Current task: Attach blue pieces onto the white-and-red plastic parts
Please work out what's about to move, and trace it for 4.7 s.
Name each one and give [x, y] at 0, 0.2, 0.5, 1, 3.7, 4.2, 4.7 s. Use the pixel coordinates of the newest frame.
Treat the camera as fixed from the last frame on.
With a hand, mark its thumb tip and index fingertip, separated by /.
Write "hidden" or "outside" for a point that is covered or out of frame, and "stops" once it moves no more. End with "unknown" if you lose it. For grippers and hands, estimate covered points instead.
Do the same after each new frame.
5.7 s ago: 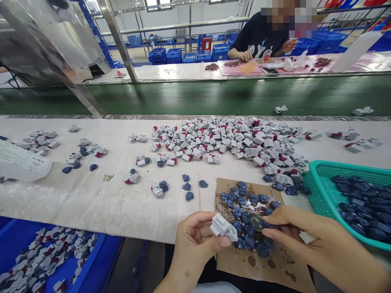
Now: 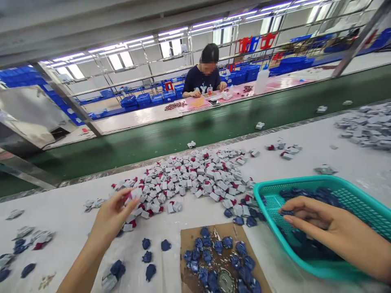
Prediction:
white-and-red plastic part: [136, 194] [144, 261] outside outside hidden hidden hidden
blue plastic piece: [286, 213] [288, 232] outside hidden hidden hidden hidden
white-and-red plastic part: [191, 144] [191, 144] [191, 144] [191, 144] [134, 159] [140, 195] [180, 267]
left hand: [142, 195]/[138, 191] [156, 265]/[152, 252] outside/[191, 279] outside [139, 155]/[136, 154] [144, 198]/[140, 193] [162, 292]/[157, 274]
right hand: [285, 216]/[281, 213] [284, 242]/[273, 227] outside/[226, 292] outside unknown

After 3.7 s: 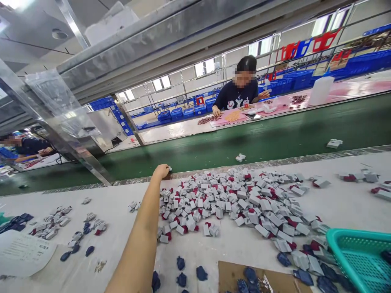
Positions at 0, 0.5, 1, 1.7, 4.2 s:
white-and-red plastic part: [169, 168] [175, 206] outside outside hidden
white-and-red plastic part: [241, 157] [241, 157] [241, 157] [241, 157] [189, 248]
left hand: [174, 166]/[171, 164] [182, 212]/[177, 205] outside outside [193, 253]/[188, 238]

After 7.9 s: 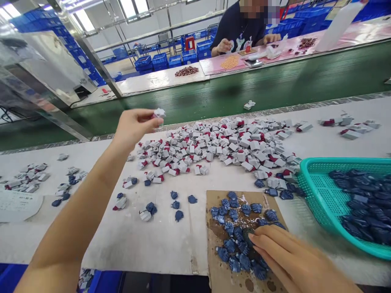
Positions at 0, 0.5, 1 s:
white-and-red plastic part: [159, 114] [228, 239] [235, 250]
left hand: [164, 122]/[161, 118] [247, 279]/[224, 243] [255, 284]/[239, 254]

